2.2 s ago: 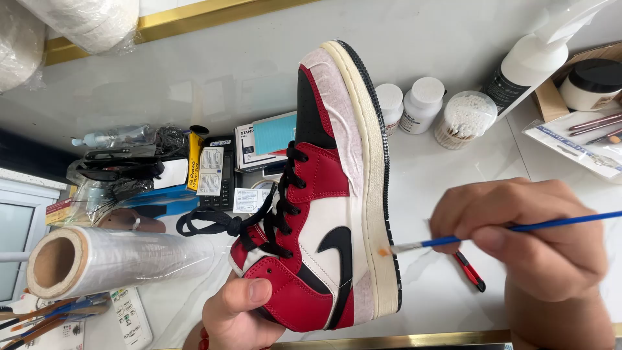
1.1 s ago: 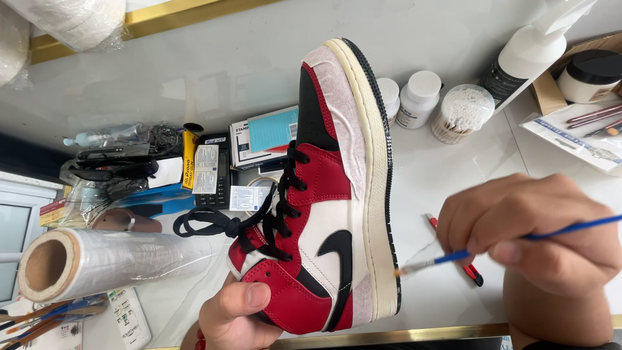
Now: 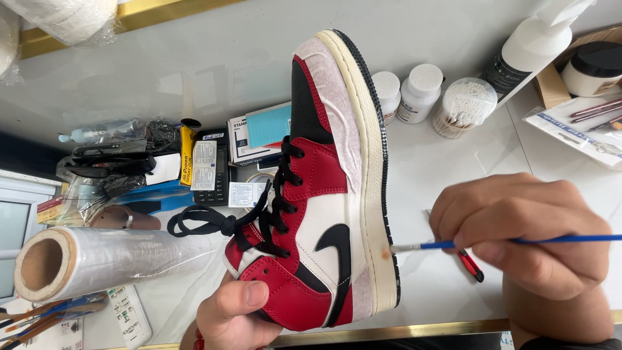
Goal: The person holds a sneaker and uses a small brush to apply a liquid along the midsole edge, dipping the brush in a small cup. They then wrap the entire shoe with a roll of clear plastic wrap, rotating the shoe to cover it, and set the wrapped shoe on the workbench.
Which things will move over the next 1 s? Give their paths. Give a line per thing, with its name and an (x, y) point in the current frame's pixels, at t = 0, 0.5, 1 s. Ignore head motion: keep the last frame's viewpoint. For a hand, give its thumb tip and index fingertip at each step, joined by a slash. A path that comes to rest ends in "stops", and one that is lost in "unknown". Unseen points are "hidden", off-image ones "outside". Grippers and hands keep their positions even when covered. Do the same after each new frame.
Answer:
right hand: (487, 253)/(467, 247) (491, 243)/(481, 237) (502, 239)/(499, 234)

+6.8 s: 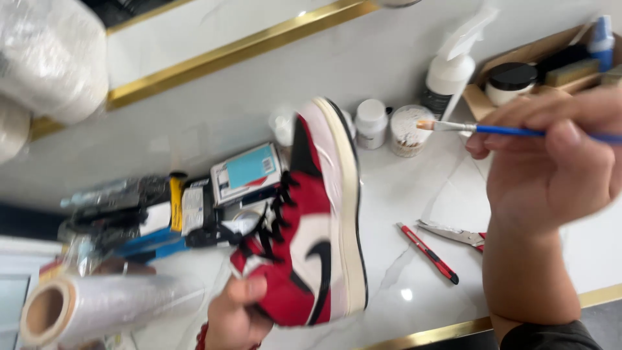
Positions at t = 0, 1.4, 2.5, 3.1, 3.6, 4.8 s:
red, white and black sneaker: (311, 224) (258, 224) (257, 220) (236, 222) (210, 236) (207, 231)
small blue paintbrush: (525, 132) (394, 231) (396, 264) (394, 294) (392, 297) (392, 272)
left hand: (247, 276)/(276, 235) (219, 310)/(256, 242) (225, 292)/(258, 232) (205, 284)/(242, 230) (165, 282)/(209, 216) (154, 288)/(179, 221)
right hand: (560, 134)/(530, 133) (379, 222)/(386, 215) (375, 260)/(369, 249) (384, 295)/(371, 282) (387, 305)/(371, 288) (365, 271)/(368, 259)

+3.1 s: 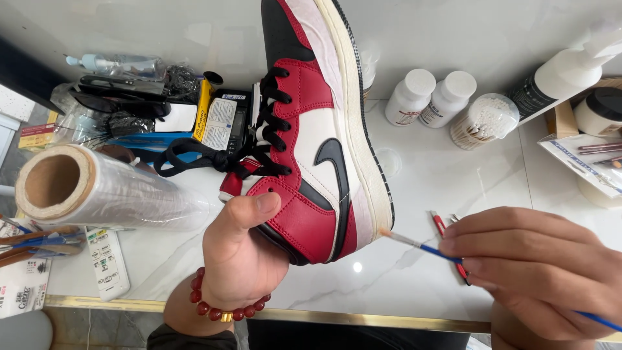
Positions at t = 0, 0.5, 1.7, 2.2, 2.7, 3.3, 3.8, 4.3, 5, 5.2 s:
red, white and black sneaker: (313, 136) (288, 142) (279, 135) (288, 131) (299, 136) (335, 136) (359, 144) (381, 149) (390, 160) (355, 148)
small blue paintbrush: (496, 275) (483, 276) (512, 253) (519, 255) (547, 249) (603, 225) (603, 186) (609, 200) outside outside
left hand: (268, 197)/(308, 148) (234, 180)/(280, 119) (213, 182)/(241, 112) (220, 187)/(250, 120) (242, 194)/(266, 125) (287, 224)/(307, 155) (316, 248)/(340, 167) (331, 260)/(350, 175) (336, 263)/(362, 163) (314, 245)/(326, 159)
right hand: (472, 271)/(474, 255) (464, 281)/(463, 260) (466, 240)/(488, 229) (490, 247)/(522, 236) (531, 240)/(546, 231) (579, 231)/(559, 218) (574, 194)/(546, 192) (578, 208)/(552, 210) outside outside

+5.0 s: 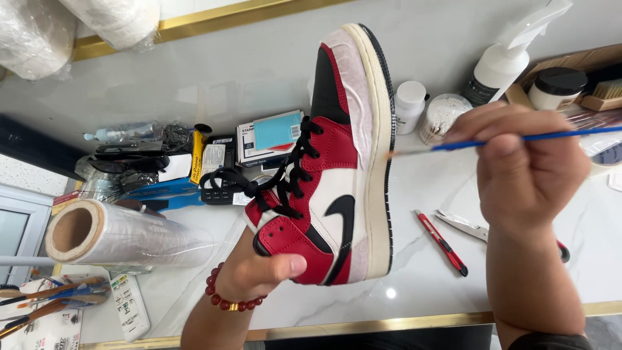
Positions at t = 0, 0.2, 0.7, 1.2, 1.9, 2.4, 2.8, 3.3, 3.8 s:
red, white and black sneaker: (332, 175) (311, 171) (275, 223) (267, 254) (237, 260) (216, 249) (216, 242) (217, 244) (223, 251)
small blue paintbrush: (505, 141) (565, 124) (537, 194) (531, 227) (436, 191) (395, 148) (393, 145) (387, 137) (392, 124)
left hand: (294, 262)/(316, 182) (285, 255)/(292, 184) (306, 305)/(288, 253) (257, 299)/(268, 281) (222, 319)/(241, 294) (209, 306)/(217, 280) (220, 311)/(214, 274) (225, 311)/(221, 268) (228, 324)/(227, 278)
right hand: (510, 137)/(497, 136) (611, 124)/(580, 122) (544, 194)/(530, 200) (549, 237)/(534, 239) (424, 190)/(426, 185) (381, 151)/(383, 146) (383, 145)/(383, 143) (380, 136)/(382, 139) (389, 119)/(388, 126)

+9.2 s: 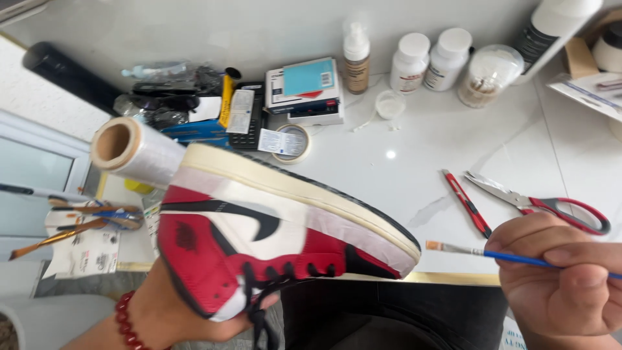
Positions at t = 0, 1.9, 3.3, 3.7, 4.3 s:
red, white and black sneaker: (272, 233) hidden hidden hidden (212, 175)
small blue paintbrush: (530, 261) (461, 215) (431, 82) (456, 82) (456, 82)
right hand: (586, 270)/(558, 250) (389, 234)/(391, 222) (426, 73)/(422, 80) (497, 129)/(484, 139) (574, 242)/(613, 234)

